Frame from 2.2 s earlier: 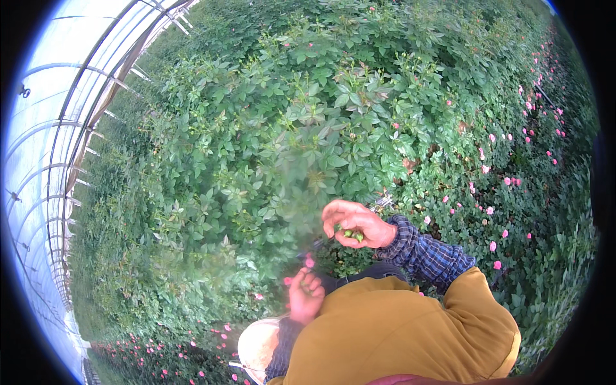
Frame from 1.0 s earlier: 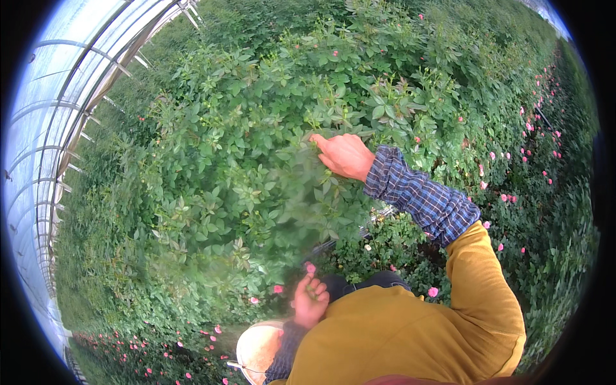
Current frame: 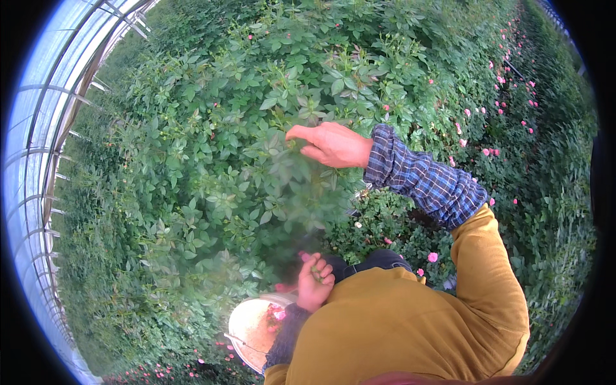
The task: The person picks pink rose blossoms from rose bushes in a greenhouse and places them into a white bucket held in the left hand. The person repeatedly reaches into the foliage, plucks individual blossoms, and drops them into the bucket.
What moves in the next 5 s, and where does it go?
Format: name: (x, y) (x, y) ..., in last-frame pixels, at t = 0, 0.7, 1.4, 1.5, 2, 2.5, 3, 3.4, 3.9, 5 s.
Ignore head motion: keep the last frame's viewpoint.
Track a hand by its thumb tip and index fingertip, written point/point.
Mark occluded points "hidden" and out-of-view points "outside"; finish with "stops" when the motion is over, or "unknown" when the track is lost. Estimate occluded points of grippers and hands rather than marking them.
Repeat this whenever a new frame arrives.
white bucket: (262, 332) (249, 332) (238, 327) (239, 326) (267, 316) (348, 316) (382, 326) (384, 324) (385, 306) (398, 306)
handful of green rose buds: hidden (390, 152) hidden hidden hidden hidden hidden hidden (403, 75) hidden
small handful of green rose buds: (317, 274) (293, 280) (289, 280) (290, 279) (302, 268) (367, 235) (373, 241) (375, 242) (377, 232) (379, 238)
left hand: (314, 257)/(316, 257) (286, 264)/(289, 261) (284, 261)/(288, 259) (283, 260)/(288, 258) (291, 245)/(293, 247) (355, 214)/(356, 217) (358, 224)/(356, 227) (359, 228)/(358, 230) (362, 216)/(360, 221) (361, 225)/(364, 227)
right hand: (308, 152)/(293, 136) (393, 131)/(381, 129) (359, 124)/(363, 118) (350, 123)/(354, 125) (393, 122)/(390, 115) (382, 113)/(384, 114) (373, 87)/(365, 92) (335, 73)/(332, 67) (394, 66)/(389, 68) (337, 98)/(334, 91)

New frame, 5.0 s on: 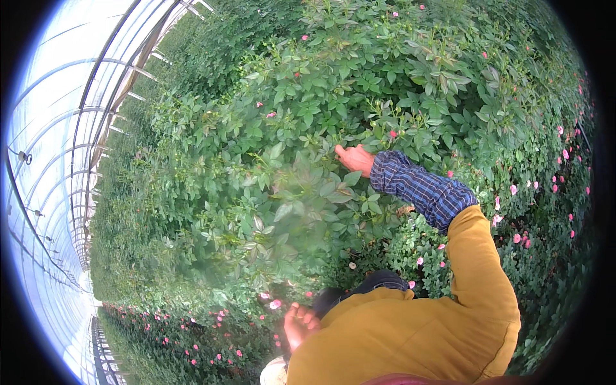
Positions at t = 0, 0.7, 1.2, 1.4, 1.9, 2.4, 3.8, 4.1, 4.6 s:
white bucket: (274, 372) (262, 358) (243, 339) (240, 334) (238, 332) (267, 331) (333, 329) (333, 314) (332, 296)
handful of green rose buds: hidden hidden (312, 150) (274, 157) (269, 176) (258, 214) hidden hidden hidden
small handful of green rose buds: (301, 322) (303, 311) (294, 303) (289, 301) (288, 301) (356, 294) (409, 273) stops
left hand: (292, 307)/(295, 309) (298, 295)/(299, 295) (292, 286)/(295, 284) (289, 285)/(291, 284) (286, 286)/(291, 283) (356, 280)/(362, 280) (411, 256)/(414, 254) (412, 252)/(415, 251) (418, 251)/(421, 250)
right hand: (341, 163)/(340, 154) (346, 169)/(347, 155) (310, 142)/(302, 145) (270, 153)/(263, 154) (276, 158)/(279, 159) (236, 186)/(233, 188) (397, 155)/(397, 156) (411, 220)/(413, 226) (455, 184)/(452, 176)

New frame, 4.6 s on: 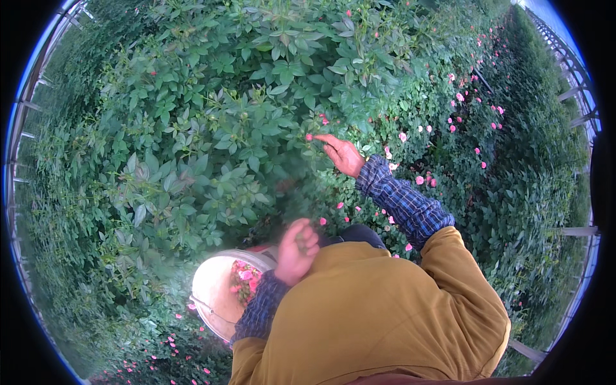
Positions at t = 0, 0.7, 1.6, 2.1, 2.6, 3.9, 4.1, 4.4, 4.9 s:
white bucket: (231, 293) (243, 288) (317, 324) (306, 321) (283, 308) (310, 308) (322, 304) (325, 294) (307, 279)
handful of green rose buds: hidden hidden hidden hidden (318, 126) hidden hidden (349, 127) hidden
small handful of green rose buds: (301, 244) (303, 234) (315, 250) (312, 248) (304, 230) (334, 222) (352, 211) (361, 193) (349, 193)
left hand: (301, 223)/(304, 222) (300, 215)/(302, 214) (300, 235)/(300, 234) (297, 234)/(296, 233) (294, 215)/(294, 212) (325, 207)/(325, 206) (343, 196)/(344, 195) (354, 178)/(356, 177) (349, 167)/(351, 166)
right hand: (325, 146)/(320, 138) (312, 180)/(315, 185) (320, 146)/(322, 141) (325, 141)/(326, 135) (317, 123)/(311, 125) (281, 124)/(283, 119) (298, 129)/(304, 137) (337, 120)/(330, 125) (309, 242)/(289, 235)

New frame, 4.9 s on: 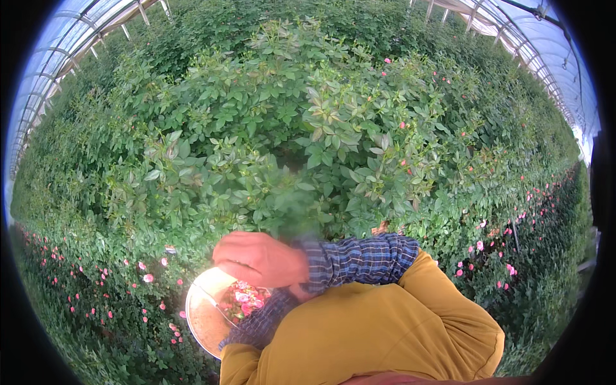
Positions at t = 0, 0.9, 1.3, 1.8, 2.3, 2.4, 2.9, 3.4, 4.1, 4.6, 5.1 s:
white bucket: (229, 308) (209, 277) (210, 271) (224, 274) (230, 292) (233, 294) (257, 298) (283, 312) (314, 325) (302, 337) (274, 325)
small handful of green rose buds: (310, 274) (290, 261) (292, 261) (311, 263) (313, 264) (315, 259) hidden hidden hidden hidden hidden
handful of green and pink rose buds: hidden hidden hidden hidden hidden hidden hidden (389, 232) (429, 292) (405, 210) (419, 161)
leafy rose branch: hidden hidden hidden (377, 163) (377, 163) (361, 153) (348, 202) (365, 215) (377, 218) (359, 229) (338, 233)
left hand: (322, 254)/(325, 254) (297, 246)/(299, 246) (299, 245)/(302, 246) (320, 248)/(321, 248) (319, 248)/(321, 248) (321, 243)/(324, 240) (350, 228)/(346, 218) (367, 230)/(367, 220) (378, 231)/(379, 224) (359, 246)/(357, 236) (339, 259)/(340, 239)
right hand: (232, 272)/(224, 258) (321, 111)/(318, 101) (342, 143)/(337, 144) (402, 161)/(398, 151) (380, 132)/(380, 122) (370, 146)/(370, 139) (356, 226)/(357, 216) (385, 229)/(386, 224) (424, 277)/(420, 280) (403, 204)/(400, 203) (411, 161)/(420, 151)

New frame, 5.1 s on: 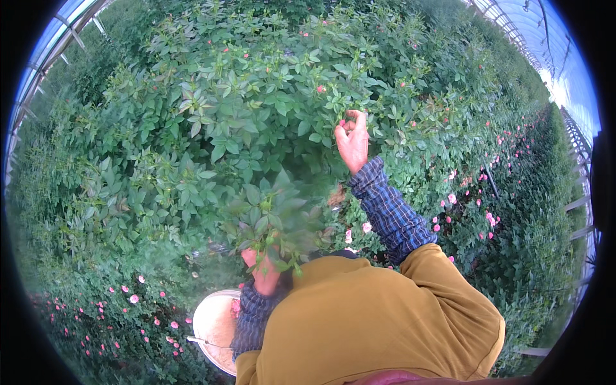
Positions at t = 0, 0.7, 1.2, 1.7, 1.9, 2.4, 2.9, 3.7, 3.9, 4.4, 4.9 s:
white bucket: (225, 329) (196, 299) (191, 295) (185, 289) (182, 287) (179, 277) (182, 280) (186, 272) (187, 269) (203, 280) (290, 309)
handful of green and pink rose buds: (349, 125) (349, 130) hidden hidden hidden hidden (326, 115) (316, 139) (313, 147) (418, 136) (408, 114)
leafy rose branch: (269, 223) (263, 208) (260, 209) (252, 209) (251, 214) (253, 208) (250, 207) (249, 214) (255, 209) (260, 204) hidden
left hand: (277, 250)/(272, 230) (266, 230)/(264, 216) (264, 233)/(256, 214) (256, 234)/(252, 218) (254, 233)/(248, 217) (249, 231)/(247, 222) (242, 224)/(242, 222) (241, 224)/(237, 215) (242, 225)/(240, 215) (254, 223)/(249, 215) (290, 225)/(290, 233)
right hand: (340, 128)/(349, 113) (348, 113)/(340, 119) (253, 98)/(249, 100) (288, 65)/(287, 53) (283, 70)/(282, 58) (275, 65)/(275, 71) (326, 105)/(322, 97) (304, 87)/(298, 100) (319, 130)/(314, 131) (414, 125)/(409, 117) (337, 125)/(330, 119)

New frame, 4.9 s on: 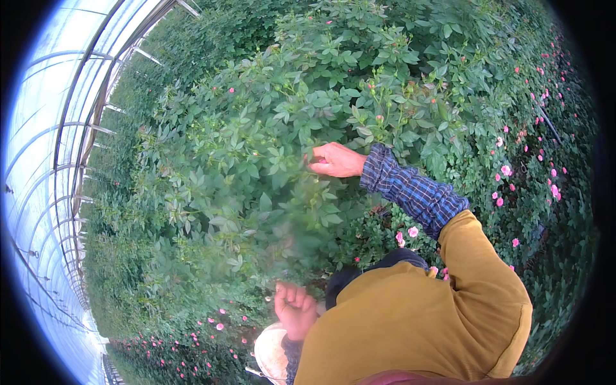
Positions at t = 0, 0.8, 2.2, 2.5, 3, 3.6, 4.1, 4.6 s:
white bucket: (276, 352) (321, 381) hidden (304, 351) (303, 327) (342, 320) (374, 325) (356, 319)
small handful of green rose buds: (294, 305) (318, 320) hidden (380, 281) hidden hidden hidden hidden
handful of green and pink rose buds: (379, 134) (356, 95) hidden (380, 281) hidden hidden hidden hidden
left hand: (279, 286)/(281, 292) (300, 307)/(304, 314) (381, 283)/(374, 282) (385, 307)/(385, 306) (437, 326)/(435, 329) (457, 260)/(460, 262) (455, 227)/(458, 228) (422, 212)/(424, 212)
right hand: (313, 169)/(308, 161) (347, 84)/(340, 83) (362, 258)/(354, 264) (380, 264)/(372, 264) (282, 368)/(270, 364) (422, 143)/(408, 134) (386, 138)/(382, 131) (414, 155)/(405, 149)

